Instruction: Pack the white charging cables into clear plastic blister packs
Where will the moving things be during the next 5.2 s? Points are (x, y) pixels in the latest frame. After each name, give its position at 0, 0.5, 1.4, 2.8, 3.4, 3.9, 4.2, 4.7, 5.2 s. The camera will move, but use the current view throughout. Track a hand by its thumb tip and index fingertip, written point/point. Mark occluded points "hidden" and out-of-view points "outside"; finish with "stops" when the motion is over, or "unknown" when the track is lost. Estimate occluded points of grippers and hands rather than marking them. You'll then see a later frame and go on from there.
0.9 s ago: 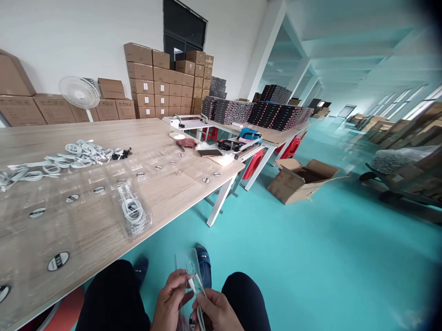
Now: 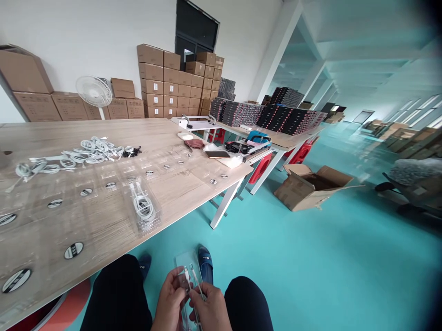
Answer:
coiled white charging cable: (193, 304) (191, 304) (194, 303) (189, 300) (188, 301) (189, 319) (186, 304) stops
clear plastic blister pack: (189, 291) (188, 291) (189, 290) (182, 293) (186, 295) (189, 307) (183, 298) stops
left hand: (190, 278)/(184, 265) (190, 268)/(185, 276) (192, 266)/(187, 260) (180, 260)/(177, 262) (187, 261)/(184, 267) (197, 272)/(191, 281) (186, 262)/(182, 268) (187, 263)/(183, 271) (188, 260)/(182, 266)
right hand: (189, 287)/(193, 300) (190, 286)/(191, 298) (196, 275)/(193, 288) (201, 305)/(200, 300) (195, 303)/(192, 295) (191, 303)/(190, 285) (195, 292)/(197, 274) (198, 288)/(191, 288) (192, 309)/(192, 287)

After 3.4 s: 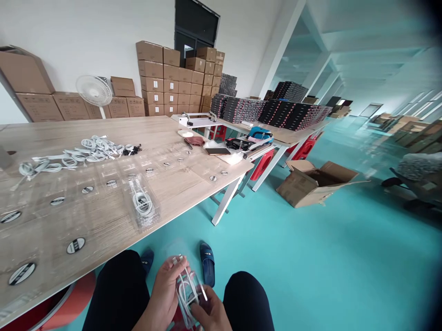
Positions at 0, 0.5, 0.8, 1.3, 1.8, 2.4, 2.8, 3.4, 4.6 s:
coiled white charging cable: (187, 294) (189, 311) (186, 297) (188, 297) (188, 298) (194, 293) (172, 252) (141, 196) (148, 201)
clear plastic blister pack: (185, 288) (188, 299) (183, 290) (184, 291) (185, 288) (190, 281) (170, 246) (140, 194) (148, 199)
left hand: (187, 255)/(183, 261) (196, 266)/(191, 274) (186, 257)/(182, 262) (186, 257)/(183, 265) (187, 255)/(181, 260) (186, 262)/(186, 250) (155, 248)/(152, 227) (124, 200)/(122, 189) (82, 126)/(78, 127)
right hand: (194, 296)/(192, 288) (190, 295)/(189, 278) (195, 286)/(197, 268) (198, 282)/(191, 281) (191, 301)/(191, 281) (203, 302)/(201, 274) unknown

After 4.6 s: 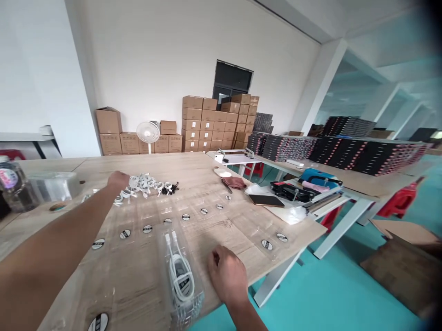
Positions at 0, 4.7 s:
coiled white charging cable: (120, 193) (274, 269)
clear plastic blister pack: (262, 239) (260, 252)
left hand: (133, 170)/(130, 170) outside
right hand: (215, 253)/(214, 264) (268, 264)/(266, 266)

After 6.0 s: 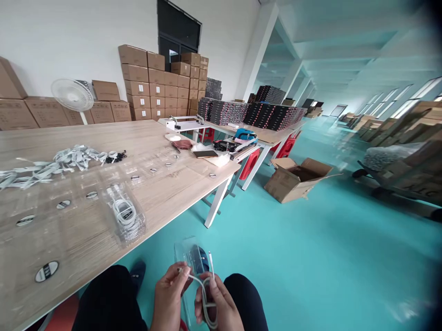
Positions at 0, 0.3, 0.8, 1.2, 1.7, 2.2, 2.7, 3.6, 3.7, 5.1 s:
coiled white charging cable: (208, 297) (204, 307) (199, 315) (197, 319) (190, 312) (188, 303) (188, 313) (188, 300) (190, 301) (182, 310)
clear plastic blister pack: (191, 274) (193, 282) (193, 292) (190, 297) (183, 300) (180, 291) (182, 297) (181, 292) (182, 293) (180, 304)
left hand: (188, 264)/(188, 266) (193, 270)/(192, 278) (191, 283)/(186, 261) (191, 275)/(187, 282) (186, 271)/(178, 285) (184, 273)/(177, 264) (184, 274)/(182, 266) (176, 266)/(174, 266) (177, 266)/(175, 266) (184, 269)/(181, 269)
right hand: (210, 275)/(199, 278) (195, 294)/(201, 301) (192, 293)/(197, 310) (189, 303)/(194, 316) (184, 307)/(185, 314) (191, 286)/(187, 290) (187, 286)/(190, 300) (201, 311)/(199, 307) (201, 311)/(205, 310) unknown

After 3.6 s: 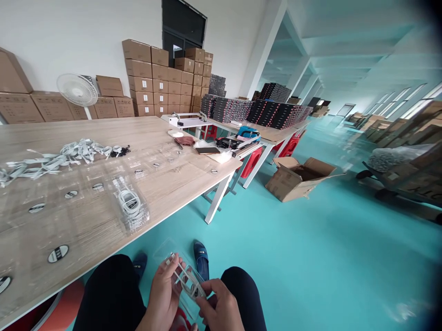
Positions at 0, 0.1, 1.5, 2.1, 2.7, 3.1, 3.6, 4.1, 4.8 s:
coiled white charging cable: (189, 286) (191, 287) (183, 294) (182, 299) (181, 303) (183, 321) outside outside outside
clear plastic blister pack: (182, 279) (184, 279) (182, 289) (182, 291) (181, 293) (184, 310) outside outside (191, 327)
left hand: (178, 255)/(176, 255) (179, 255)/(177, 255) (186, 258)/(183, 258) (185, 260)/(185, 258) (187, 263)/(186, 264) (192, 300)/(190, 294) outside outside outside/(198, 321)

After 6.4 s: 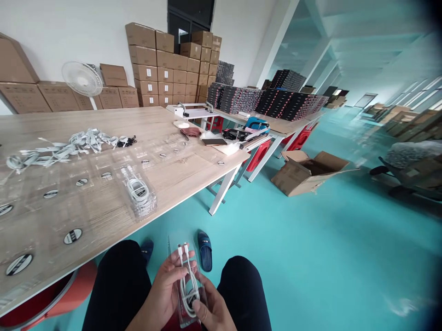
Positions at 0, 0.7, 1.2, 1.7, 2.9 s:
coiled white charging cable: (189, 288) (194, 275) (163, 195) (134, 183) (139, 184)
clear plastic blister pack: (186, 279) (190, 261) (162, 191) (134, 180) (138, 181)
left hand: (187, 265)/(186, 250) (189, 257)/(185, 235) (108, 213)/(99, 199) (117, 184)/(114, 177) (113, 166)/(105, 165)

